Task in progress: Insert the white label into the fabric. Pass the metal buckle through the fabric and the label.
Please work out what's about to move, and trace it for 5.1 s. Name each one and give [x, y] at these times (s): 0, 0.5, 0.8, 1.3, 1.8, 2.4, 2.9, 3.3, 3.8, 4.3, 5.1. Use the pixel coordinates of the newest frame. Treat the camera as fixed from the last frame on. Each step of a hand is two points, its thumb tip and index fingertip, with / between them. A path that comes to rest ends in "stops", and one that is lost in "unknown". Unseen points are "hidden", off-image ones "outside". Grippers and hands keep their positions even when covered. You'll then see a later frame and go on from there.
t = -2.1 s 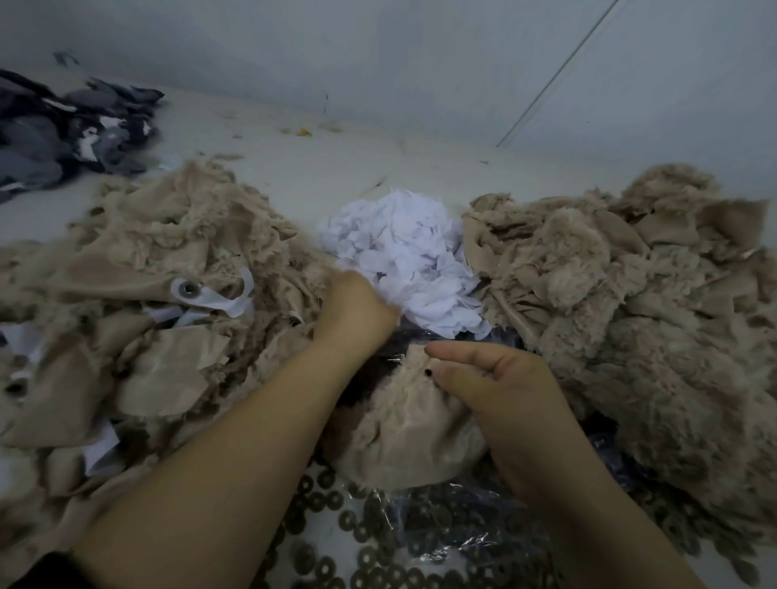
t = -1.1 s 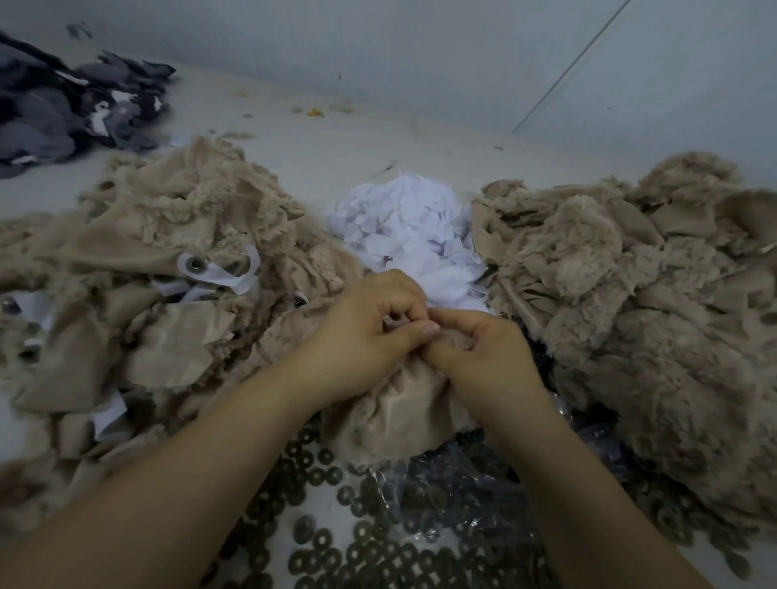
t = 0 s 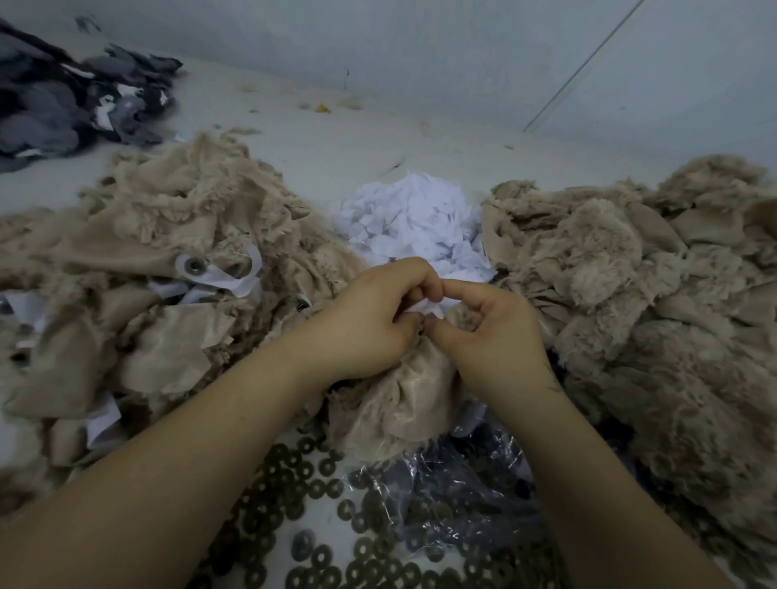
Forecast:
beige plush fabric piece: [398, 401] [405, 389] [407, 396] [440, 429] [431, 501] [443, 506] [440, 503] [454, 510] [469, 518] [454, 520] [449, 519]
white cut-out label: [427, 308] [444, 307] [451, 316] [508, 371] [463, 401] [481, 382] [471, 429] [478, 422] [485, 414] [498, 440] [481, 432]
left hand: [417, 313]/[434, 307] [372, 268]/[392, 258] [401, 308]/[441, 285] [388, 304]/[407, 258] [426, 385]/[468, 362] [467, 338]/[465, 366] [497, 397]/[494, 405] [468, 410]/[460, 386] [460, 451]/[458, 464] [461, 432]/[465, 444] [442, 430]/[435, 429]
right hand: [422, 314]/[416, 287] [439, 312]/[448, 306] [444, 315]/[448, 314] [495, 372]/[492, 368] [467, 424]/[457, 418] [448, 429]/[454, 399] [460, 425]/[461, 428] [459, 415]/[456, 396] [469, 422]/[462, 399] [448, 428]/[457, 409] [448, 420]/[445, 416]

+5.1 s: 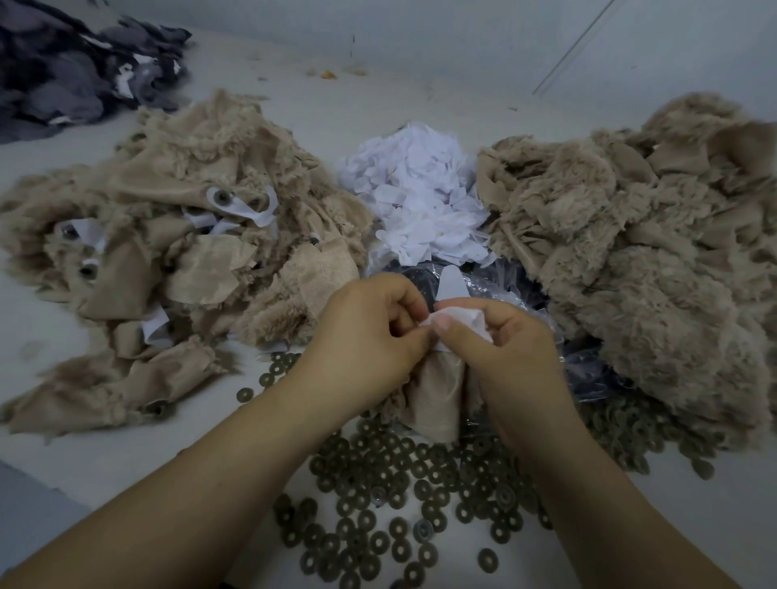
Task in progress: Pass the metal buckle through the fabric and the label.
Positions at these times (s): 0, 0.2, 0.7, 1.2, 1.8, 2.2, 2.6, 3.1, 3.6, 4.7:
beige plush fabric piece: [435, 391] [437, 390] [441, 392] [451, 393] [437, 394] stops
left hand: [431, 327]/[424, 323] [432, 329]/[424, 323] [437, 335]/[430, 340] [444, 343]/[445, 353] [428, 330]/[431, 336] [417, 316]/[426, 332] [424, 319]/[435, 329] [419, 318]/[428, 328] [441, 328]/[437, 335] [421, 331]/[429, 336]
right hand: [433, 312]/[433, 315] [447, 315]/[441, 320] [461, 311]/[450, 320] [490, 303]/[473, 327] [439, 322]/[448, 317] [444, 319]/[454, 315] [444, 318]/[458, 313] [445, 321]/[455, 312] [447, 317]/[453, 309] [446, 329]/[443, 316]

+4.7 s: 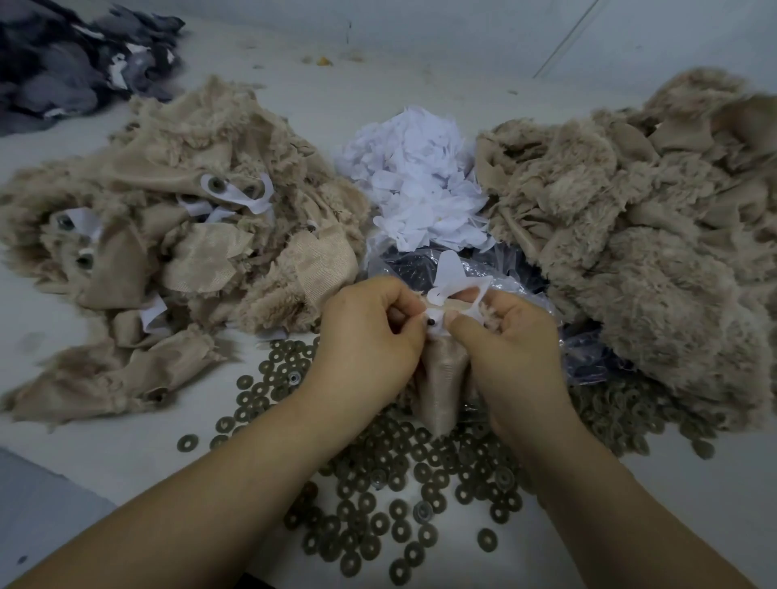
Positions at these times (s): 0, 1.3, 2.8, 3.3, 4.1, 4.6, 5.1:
beige plush fabric piece: [441, 379] [422, 358] [438, 379] [432, 383] [420, 375] [429, 380] [433, 383]
white cut-out label: [455, 305] [465, 297] [456, 298] [454, 301] [438, 302] [441, 343] [450, 324]
metal ring washer: hidden hidden hidden hidden [407, 325] [411, 341] hidden
left hand: [419, 315]/[426, 319] [370, 395]/[354, 395] [419, 319]/[433, 307] [423, 325]/[427, 320] [402, 284]/[395, 289] [405, 307]/[417, 300] [450, 332]/[450, 312]
right hand: [444, 313]/[441, 300] [438, 302]/[446, 297] [435, 310]/[440, 300] [430, 317]/[428, 306] [429, 308]/[420, 294] [449, 288]/[430, 306] [486, 268]/[446, 304]

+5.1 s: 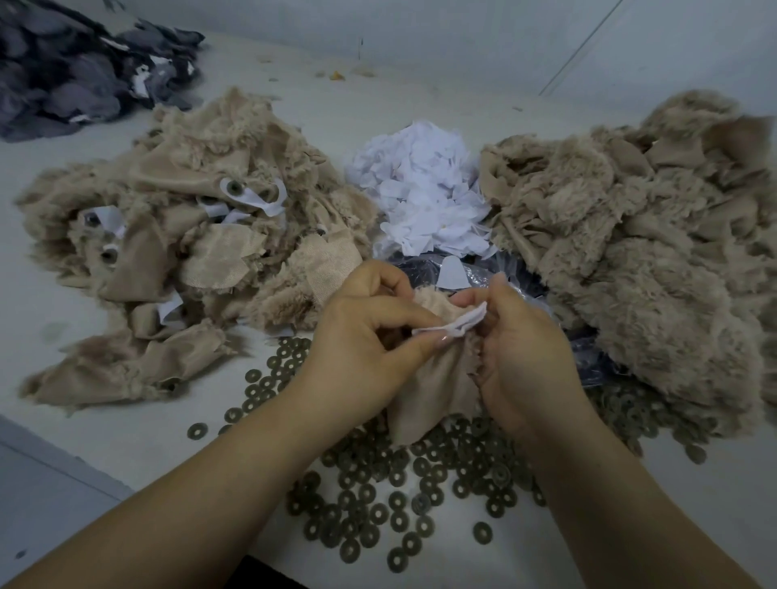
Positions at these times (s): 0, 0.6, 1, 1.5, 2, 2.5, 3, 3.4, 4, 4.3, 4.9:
beige plush fabric piece: [435, 379] [420, 381] [435, 380] [454, 333] [460, 312] [461, 330] [453, 331] [435, 345] [433, 344] [440, 341] [444, 338]
white cut-out label: [452, 323] [442, 318] [443, 328] [423, 358] [434, 342] [423, 357] [423, 337] [412, 339] [411, 355] stops
left hand: [452, 330]/[452, 311] [432, 292]/[436, 298] [445, 311]/[434, 312] [426, 332]/[412, 339] [451, 321]/[440, 327] [437, 340]/[419, 342] [444, 320]/[432, 319] [418, 304]/[403, 289] [396, 283]/[403, 288] [394, 284]/[403, 293] [424, 326]/[422, 322]
right hand: [487, 273]/[448, 304] [441, 309]/[436, 295] [450, 301]/[461, 299] [463, 281]/[423, 284] [428, 304]/[418, 306] [438, 300]/[416, 312] [446, 281]/[416, 303] [439, 298]/[414, 296] [434, 300]/[409, 297] [430, 305]/[408, 291] [430, 302]/[389, 305]

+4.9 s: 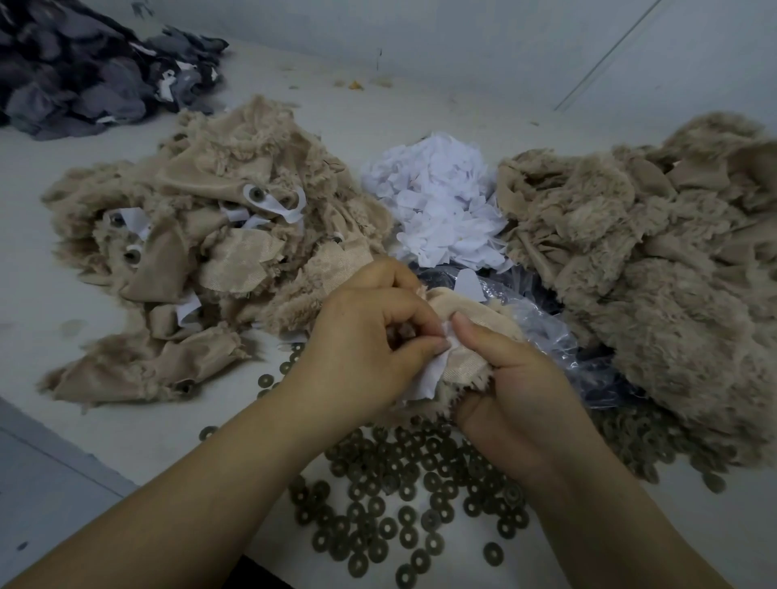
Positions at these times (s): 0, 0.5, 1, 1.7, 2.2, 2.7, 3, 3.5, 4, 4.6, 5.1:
beige plush fabric piece: [461, 352] [459, 352] [443, 354] [427, 350] [384, 330] [402, 352] [414, 354] stops
white cut-out label: [432, 368] [431, 364] [416, 349] [400, 331] [355, 312] [380, 328] [391, 333] stops
clear plastic bag of dark buckles: [516, 306] [516, 306] [516, 306] [516, 306] [516, 306] [469, 332] [471, 333] [472, 341] stops
left hand: [441, 340]/[440, 335] [439, 331]/[449, 311] [421, 308]/[418, 312] [408, 292]/[406, 318] [360, 263]/[360, 298] [382, 289]/[381, 317] [393, 295]/[394, 318] stops
right hand: [448, 315]/[406, 317] [447, 316]/[419, 296] [448, 317]/[415, 305] [439, 319]/[418, 310] [494, 381]/[500, 403] [473, 364]/[461, 347] [483, 347]/[467, 336] [479, 345]/[488, 350] [485, 331]/[475, 334] [506, 330]/[476, 314] [477, 339]/[486, 352]

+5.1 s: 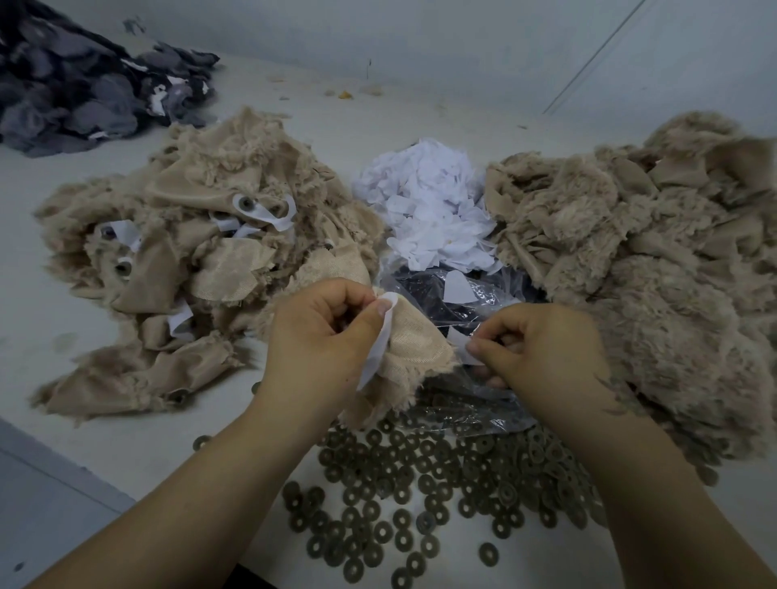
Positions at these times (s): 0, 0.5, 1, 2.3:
beige plush fabric piece: [407, 355] [409, 355] [412, 353] [448, 343]
white cut-out label: [378, 339] [379, 339] [382, 338] [421, 343]
left hand: [381, 297]/[384, 316] [382, 298]/[385, 317] [386, 298]/[388, 321] [434, 305]/[430, 316]
right hand: [467, 339]/[475, 352] [464, 343]/[466, 338] [468, 357]/[453, 360] [434, 326]/[425, 324]

